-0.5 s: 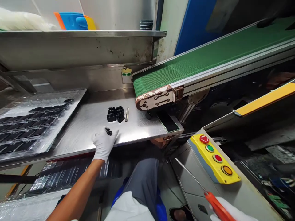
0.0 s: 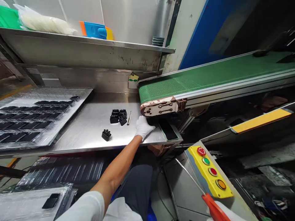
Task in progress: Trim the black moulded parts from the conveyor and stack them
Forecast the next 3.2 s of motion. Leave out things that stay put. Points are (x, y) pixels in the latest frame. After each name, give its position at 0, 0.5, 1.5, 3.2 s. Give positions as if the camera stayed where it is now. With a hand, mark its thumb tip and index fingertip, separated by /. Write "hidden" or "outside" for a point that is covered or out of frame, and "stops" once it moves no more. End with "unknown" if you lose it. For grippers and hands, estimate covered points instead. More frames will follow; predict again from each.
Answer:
orange-handled screwdriver tool: hidden (195, 212) (180, 204) hidden
black moulded part: (155, 140) (160, 165) (156, 174) (172, 197)

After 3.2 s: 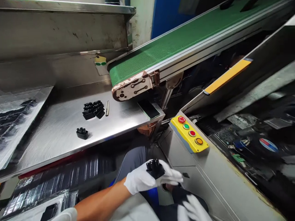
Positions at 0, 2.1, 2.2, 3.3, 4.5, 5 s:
black moulded part: (83, 133) (139, 158) (156, 176) (158, 198) (159, 184) (161, 184)
black moulded part: (155, 169) hidden (174, 188) (178, 215) (177, 194) (180, 201)
left hand: (154, 185)/(169, 174) (141, 160)/(137, 162) (160, 179)/(152, 182) (167, 198)/(176, 193) (171, 201)/(163, 186) (167, 186)/(162, 189)

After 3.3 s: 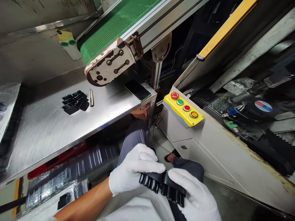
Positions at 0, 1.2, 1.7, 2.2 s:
black moulded part: (151, 180) (155, 164) (156, 164) (148, 173)
black moulded part: (174, 190) (173, 169) (176, 176) (186, 186)
left hand: (160, 178)/(169, 172) (166, 178)/(159, 165) (161, 166)/(157, 168) (156, 163)/(156, 170)
right hand: (171, 187)/(169, 175) (175, 173)/(171, 174) (175, 179)/(174, 191) (174, 191)/(172, 187)

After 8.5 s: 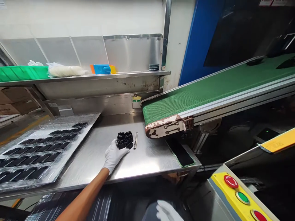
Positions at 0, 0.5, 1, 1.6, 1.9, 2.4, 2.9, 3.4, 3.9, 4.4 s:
black moulded part: (121, 145) (123, 141) (124, 146) (140, 149) (142, 150) (141, 151) (143, 153) (145, 157) (252, 196) (272, 204)
black moulded part: (130, 145) (130, 145) (134, 148) (149, 153) (150, 154) (152, 154) (154, 155) (155, 161) outside outside
left hand: (128, 148)/(118, 140) (125, 147)/(119, 138) (127, 148)/(126, 141) (143, 153)/(142, 143) (145, 155)/(145, 145) (145, 155)/(143, 143) (149, 158)/(147, 146) (148, 164)/(148, 151) (253, 207)/(265, 195) (263, 210)/(282, 207)

